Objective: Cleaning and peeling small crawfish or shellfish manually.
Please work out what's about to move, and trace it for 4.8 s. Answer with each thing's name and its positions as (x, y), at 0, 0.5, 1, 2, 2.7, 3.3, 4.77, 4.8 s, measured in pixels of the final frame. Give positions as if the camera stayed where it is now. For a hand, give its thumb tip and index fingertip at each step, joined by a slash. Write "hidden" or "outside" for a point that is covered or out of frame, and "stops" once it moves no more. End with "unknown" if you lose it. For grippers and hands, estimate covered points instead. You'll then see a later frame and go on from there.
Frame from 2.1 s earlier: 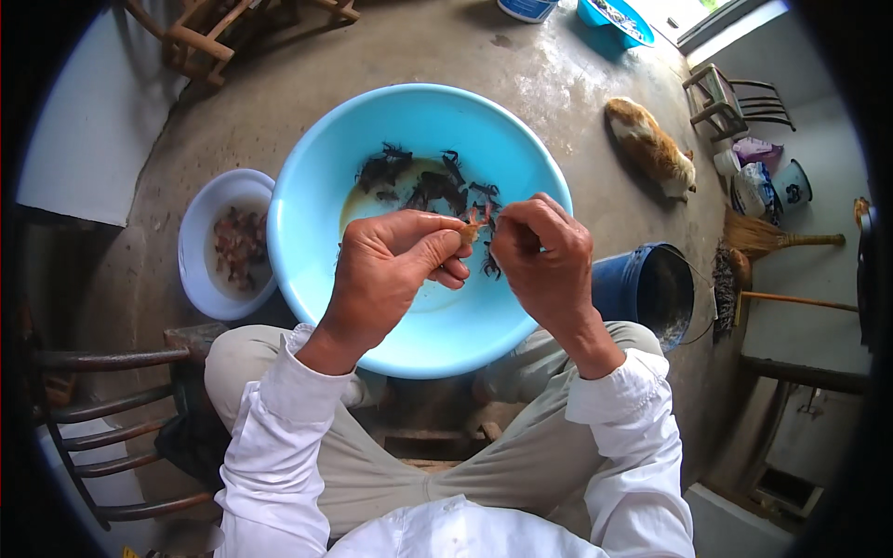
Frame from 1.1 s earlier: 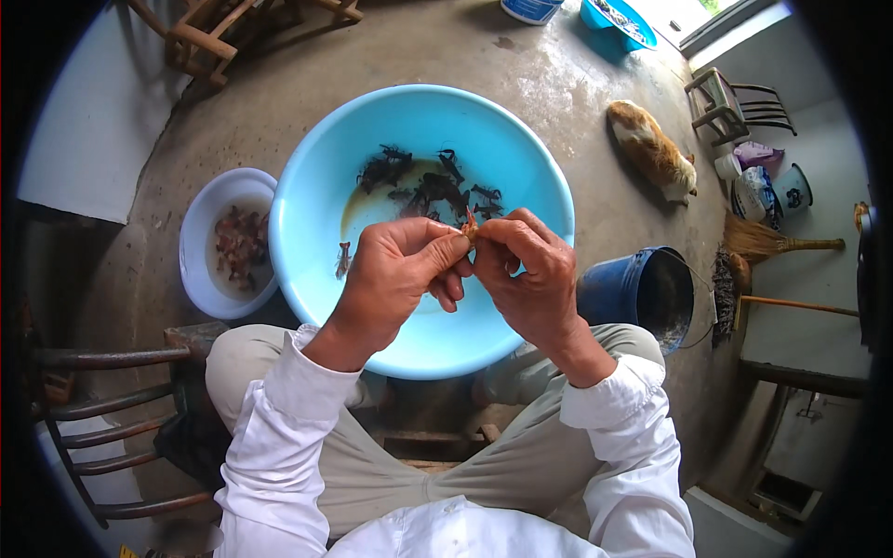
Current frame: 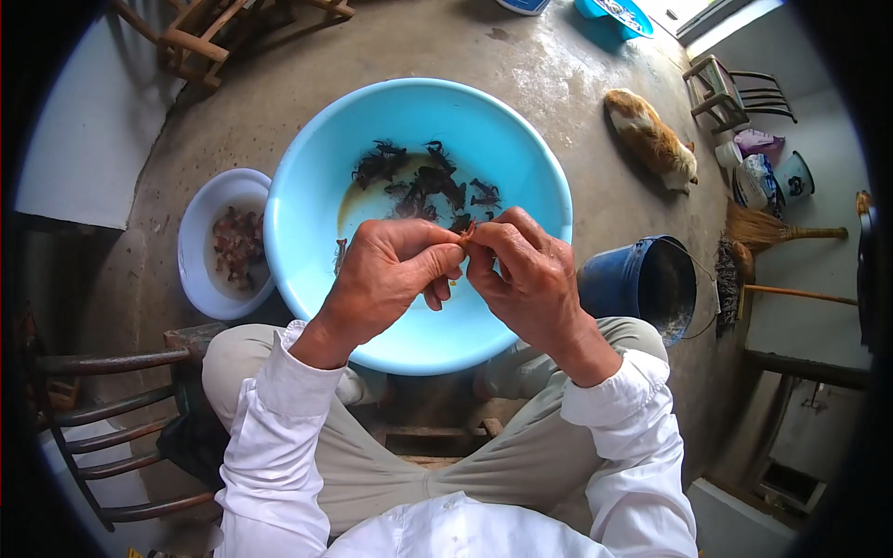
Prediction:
small partly peeled crawfish: (465, 236) (464, 234) (470, 241) (461, 233) (465, 244) (448, 221) stops
left hand: (460, 249)/(468, 254) (453, 236)/(464, 245) (466, 255)/(473, 260) (459, 250)/(464, 242) (475, 264)/(478, 257) (453, 235)/(461, 226) (466, 234)/(450, 207) (467, 233)/(450, 205)
right hand: (479, 249)/(477, 240) (507, 233)/(509, 228) (486, 247)/(489, 244) (523, 256)/(525, 237) (476, 244)/(486, 251) (504, 241)/(506, 231) (474, 247)/(467, 255) (475, 247)/(467, 255)

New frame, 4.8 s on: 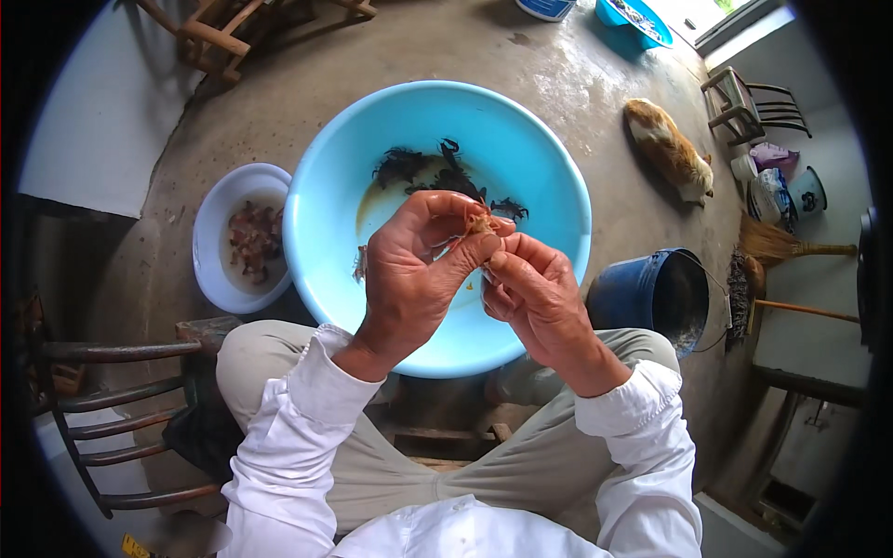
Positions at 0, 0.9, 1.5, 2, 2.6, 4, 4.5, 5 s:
small partly peeled crawfish: (479, 225) (490, 246) (476, 233) (431, 202) (333, 158) hidden hidden hidden
left hand: (493, 240)/(477, 211) (489, 254)/(484, 205) (482, 238)/(459, 192) (452, 206)/(426, 171) (347, 165)/(325, 123) (350, 148)/(356, 155) (304, 127)/(304, 115) (405, 93)/(410, 96)
right hand: (499, 254)/(491, 261) (495, 255)/(481, 254) (486, 251)/(478, 259) (478, 248)/(474, 266) (690, 256)/(686, 259) (665, 256)/(664, 246) (448, 267)/(438, 254) (409, 263)/(389, 255)

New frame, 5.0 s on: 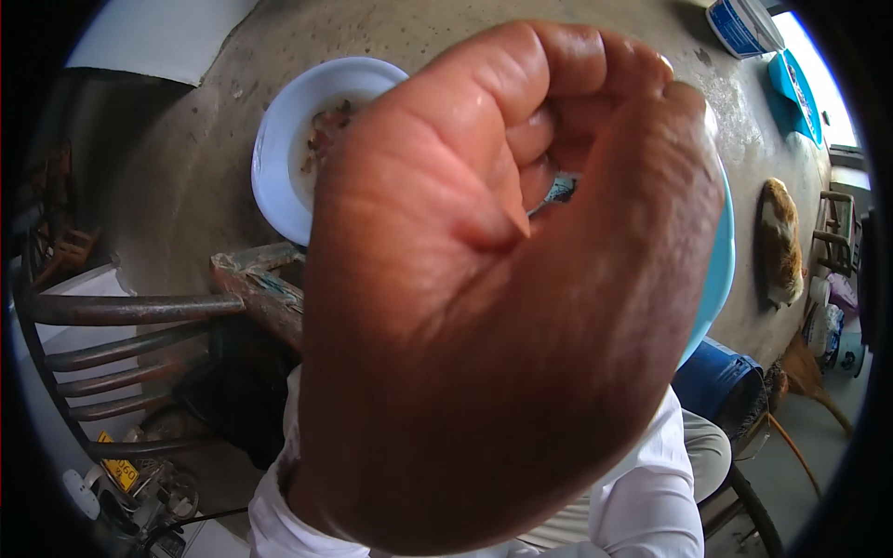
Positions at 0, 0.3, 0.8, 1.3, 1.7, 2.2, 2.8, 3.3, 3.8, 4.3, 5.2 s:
reddish-brown crawfish: hidden hidden (511, 262) (703, 363) (705, 355) (685, 355) (671, 358) (668, 370) (668, 388) (654, 369) (658, 381)
left hand: (673, 100)/(651, 93) (654, 107)/(626, 97) (682, 90)/(627, 49) (653, 284)/(654, 228) (695, 402)/(701, 345) (680, 364)/(688, 350) (687, 359)/(676, 350) (677, 381)/(665, 369) (673, 405)/(661, 387) (648, 383)/(653, 369) (670, 378)/(656, 365)
right hand: (494, 244)/(475, 226) (460, 256)/(446, 241) (497, 271)/(497, 259) (699, 379)/(686, 359) (701, 381)/(687, 346) (661, 384)/(646, 359) (656, 379)/(658, 353) (675, 383)/(677, 368) (676, 384)/(687, 382) (668, 375)/(675, 370) (728, 396)/(739, 388)

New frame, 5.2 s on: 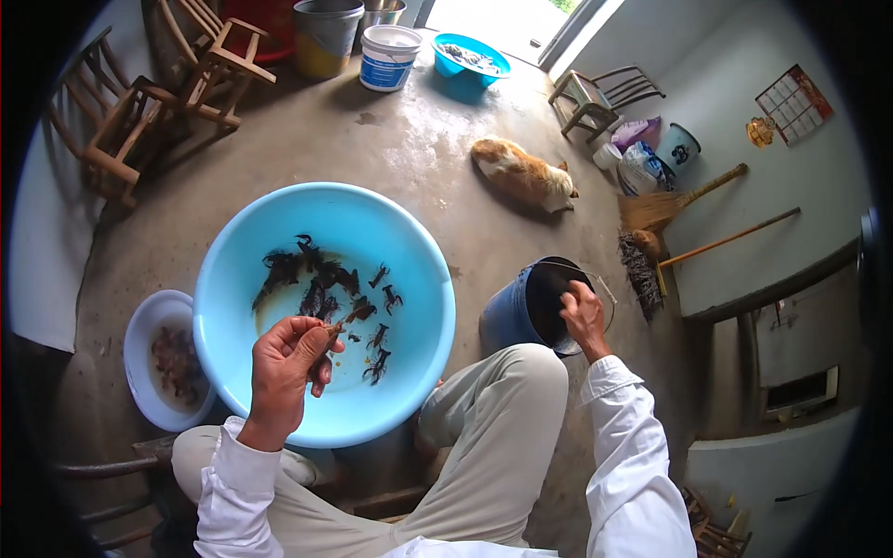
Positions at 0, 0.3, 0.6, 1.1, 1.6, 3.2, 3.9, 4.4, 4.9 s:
reddish-brown crawfish: (328, 336) (335, 337) (370, 441) hidden hidden hidden (417, 448) (393, 391) (360, 333)
left hand: (320, 328)/(325, 331) (323, 321)/(328, 324) (313, 313)/(315, 321) (250, 272)/(258, 275) (155, 323)/(174, 304) unknown
right hand: (563, 299)/(571, 284) (395, 343)/(393, 333) (321, 346)/(327, 337) (357, 380)/(354, 375) (405, 473)/(400, 469) (414, 491)/(416, 490) (428, 451)/(416, 438) (405, 395)/(395, 370) (366, 347)/(354, 344)

